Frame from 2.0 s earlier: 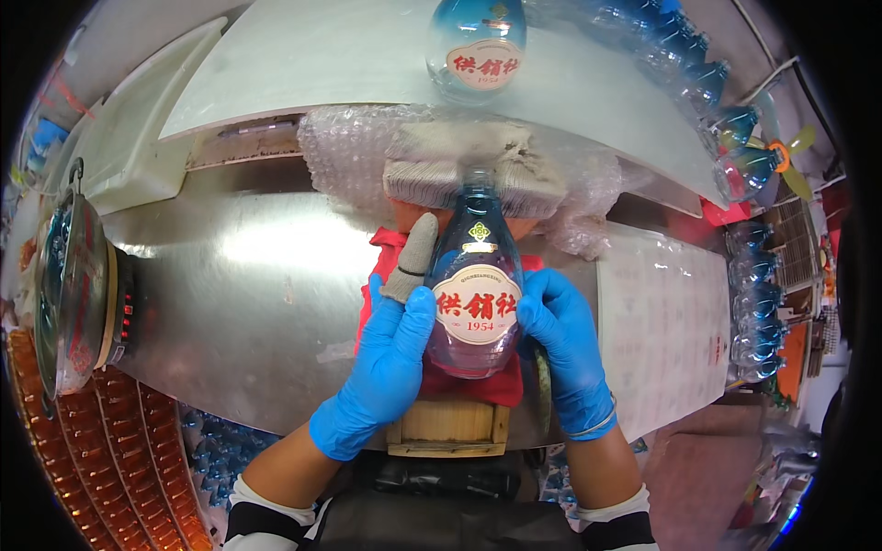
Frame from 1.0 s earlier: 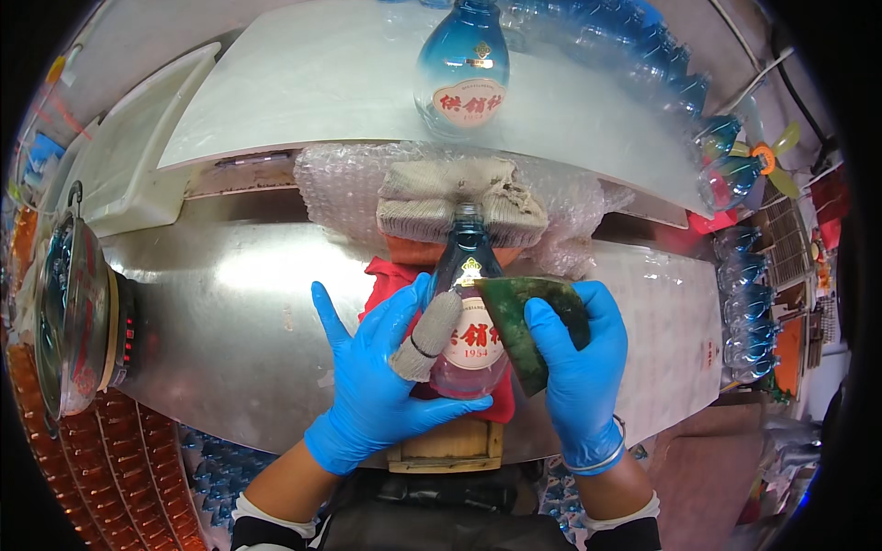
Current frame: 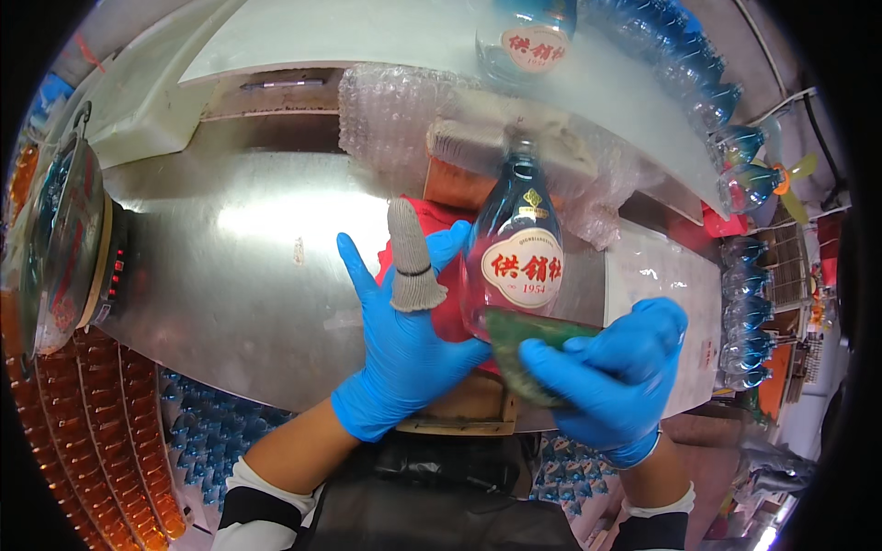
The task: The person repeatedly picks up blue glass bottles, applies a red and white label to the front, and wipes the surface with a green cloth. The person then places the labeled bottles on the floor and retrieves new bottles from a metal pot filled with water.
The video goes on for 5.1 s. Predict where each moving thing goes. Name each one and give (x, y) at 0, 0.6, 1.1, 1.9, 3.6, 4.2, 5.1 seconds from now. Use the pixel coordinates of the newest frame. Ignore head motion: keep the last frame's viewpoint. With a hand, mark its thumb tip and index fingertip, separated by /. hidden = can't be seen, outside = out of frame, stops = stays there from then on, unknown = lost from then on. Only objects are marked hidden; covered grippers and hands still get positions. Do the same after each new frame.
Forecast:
blue glass bottle: (517, 251) (499, 247) (506, 254) (510, 252) hidden outside outside
flat green wiping pad: (531, 351) (545, 353) (557, 344) (562, 332) hidden outside outside
left hand: (504, 330)/(463, 226) (486, 332)/(455, 233) (500, 335)/(460, 235) (495, 356)/(482, 198) unknown
right hand: (554, 374)/(530, 351) (563, 365)/(548, 366) (571, 349)/(567, 354) (554, 342)/(567, 309) (673, 492)/(695, 445) outside outside

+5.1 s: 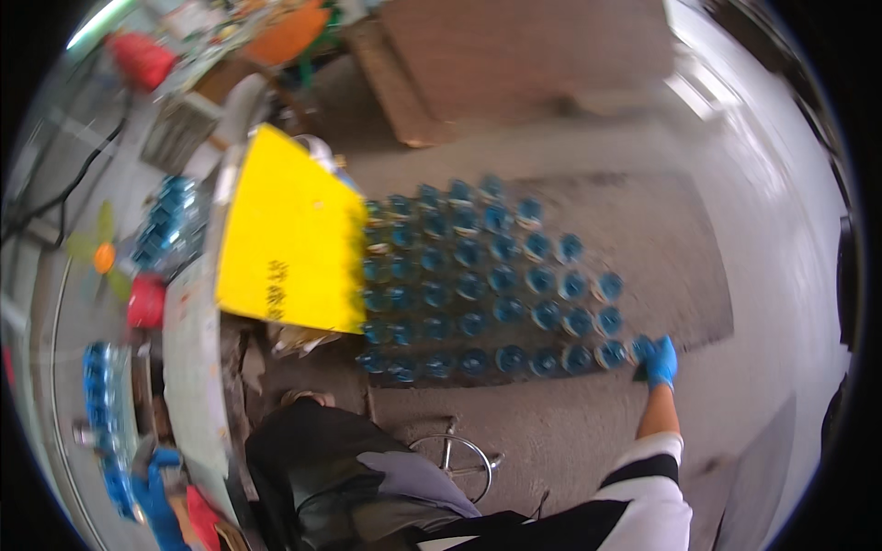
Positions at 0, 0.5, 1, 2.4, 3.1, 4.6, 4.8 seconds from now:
blue glass bottle: hidden hidden hidden hidden outside (196, 533) (199, 536)
flat green wiping pad: (641, 372) hidden hidden hidden (227, 296) (165, 444) (162, 492)
red and white label: (187, 307) (187, 307) (187, 307) (187, 307) (188, 305) (152, 452) (161, 503)
left hand: (156, 479)/(152, 453) (157, 498)/(152, 489) outside unknown
right hand: (639, 340)/(645, 345) (336, 310)/(343, 308) (132, 464)/(138, 458) (196, 285)/(216, 307) (201, 280)/(195, 279) (155, 430)/(150, 431) (162, 487)/(155, 488)

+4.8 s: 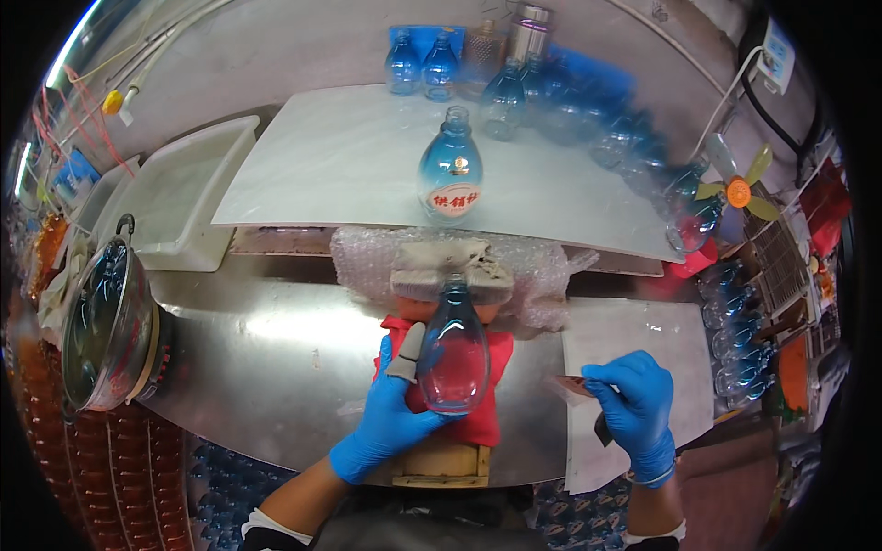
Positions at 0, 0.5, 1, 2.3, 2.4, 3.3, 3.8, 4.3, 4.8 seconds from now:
flat green wiping pad: (604, 426) (544, 426) (518, 394) (513, 428) (509, 431) (505, 437) (538, 402) (511, 407) (445, 442)
red and white label: (573, 386) (480, 394) (463, 368) (466, 354) (466, 353) (464, 347) (467, 344) (471, 351) (476, 354)
left hand: (455, 408)/(419, 331) (466, 413)/(430, 318) (469, 392)/(441, 319) (435, 373)/(429, 318) (440, 384)/(429, 319) (442, 379)/(427, 316) (444, 378)/(431, 313) (448, 390)/(430, 318) (456, 401)/(422, 331)
right hand: (591, 384)/(594, 371) (495, 378)/(497, 365) (474, 334)/(489, 320) (496, 376)/(499, 380) (487, 382)/(499, 377) (482, 381)/(497, 377) (554, 344)/(530, 355) (520, 390)/(527, 391) (458, 462)/(437, 440)

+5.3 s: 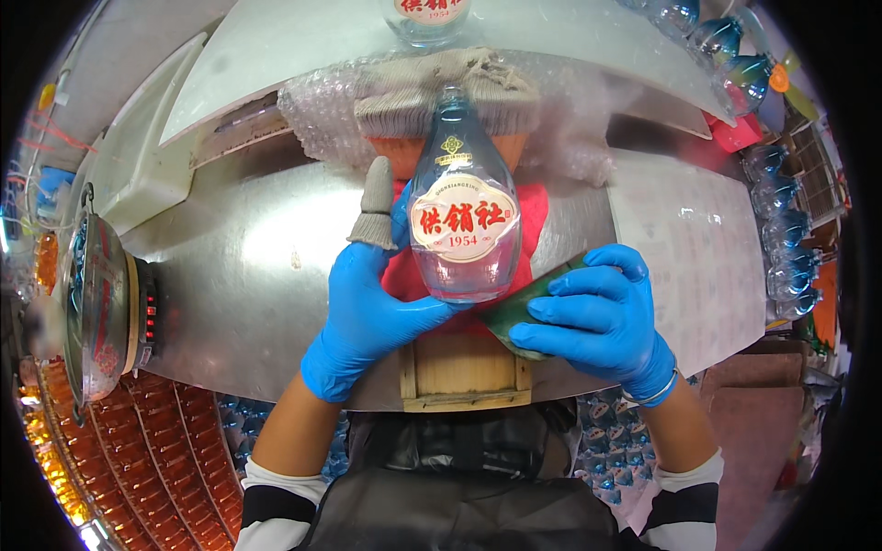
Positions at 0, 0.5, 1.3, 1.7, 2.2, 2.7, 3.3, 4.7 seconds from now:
flat green wiping pad: (531, 314) (589, 295) (480, 309) (479, 309) (516, 243) (472, 69) (588, 313) (562, 291)
red and white label: (462, 218) (473, 235) (472, 245) (472, 246) (471, 246) (491, 230) (483, 210) (469, 236)
left hand: (461, 302)/(387, 168) (232, 178)/(317, 132) (470, 178)/(463, 174) (475, 159)/(477, 170) (429, 149)/(458, 161) (501, 313)/(414, 177) (420, 258)/(387, 178) (434, 229)/(433, 175)
right hand: (546, 335)/(523, 331) (591, 311)/(593, 303) (518, 339)/(481, 337) (516, 333)/(477, 334) (482, 263)/(459, 218) (463, 83)/(456, 48) (582, 249)/(575, 256) (493, 220)/(522, 215)

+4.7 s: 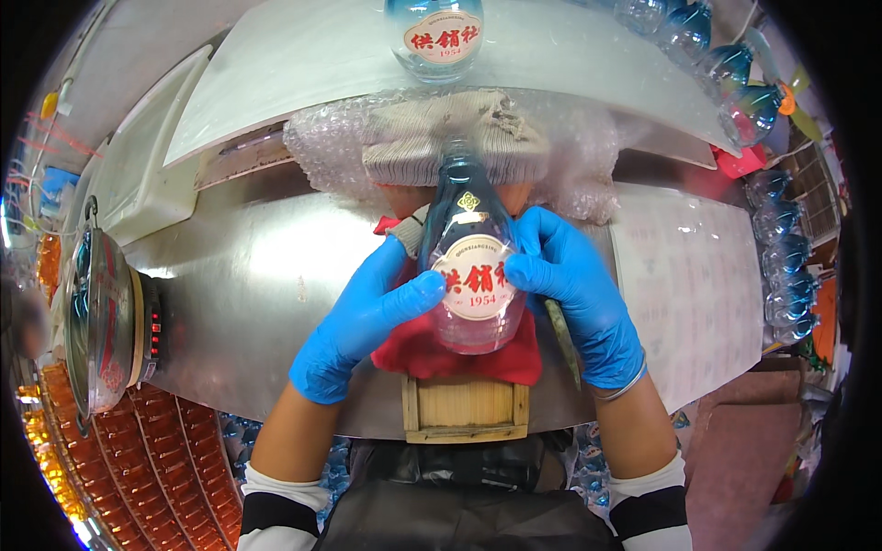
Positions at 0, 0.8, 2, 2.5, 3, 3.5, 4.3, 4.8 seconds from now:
flat green wiping pad: (562, 337) (571, 336) (565, 354) (561, 338) (553, 355) (564, 351) (548, 278) (538, 333)
left hand: (443, 278)/(441, 213) (429, 271)/(438, 223) (429, 271)/(433, 229) (422, 279)/(436, 231) (421, 265)/(431, 260) (432, 236)/(463, 232) (506, 353)/(435, 217) (488, 339)/(423, 212)
right hand: (499, 269)/(528, 261) (506, 272)/(528, 262) (506, 292)/(518, 272) (504, 252)/(518, 268) (502, 279)/(527, 274) (520, 273)/(534, 265) (545, 255)/(563, 260) (550, 303)/(561, 322)

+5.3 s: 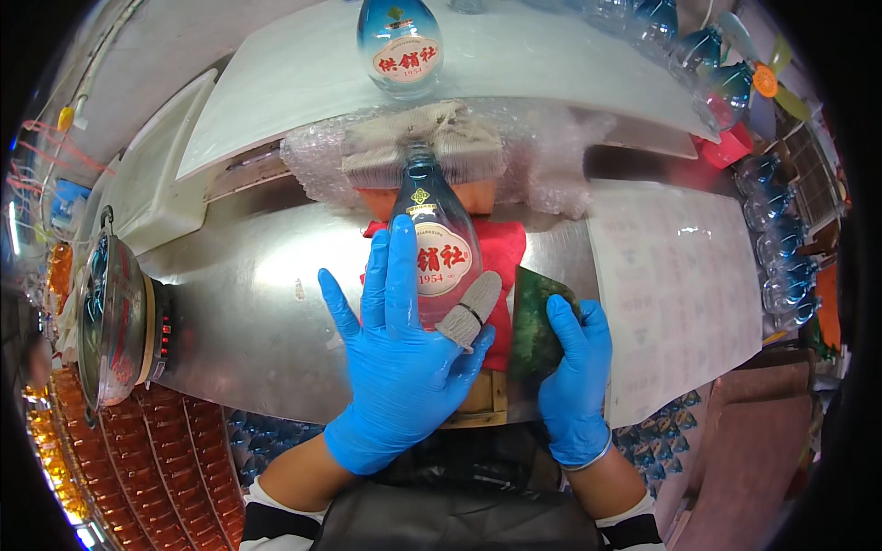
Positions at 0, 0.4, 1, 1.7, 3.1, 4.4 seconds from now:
blue glass bottle: (434, 248) (437, 247) (445, 248) (440, 249) (448, 259) (683, 508)
flat green wiping pad: (537, 325) (500, 294) (519, 302) (532, 315) (495, 280) (647, 546)
red and white label: (437, 259) (439, 256) (447, 256) (460, 257) (452, 283) (685, 500)
left hand: (476, 338)/(474, 271) (450, 328)/(391, 231) (458, 338)/(419, 243) (457, 324)/(392, 235) (448, 338)/(410, 244) (591, 375)/(660, 332)
right hand: (552, 301)/(558, 314) (518, 320)/(515, 314) (533, 327)/(530, 331) (526, 333)/(513, 306) (487, 274)/(515, 235) (674, 524)/(682, 519)

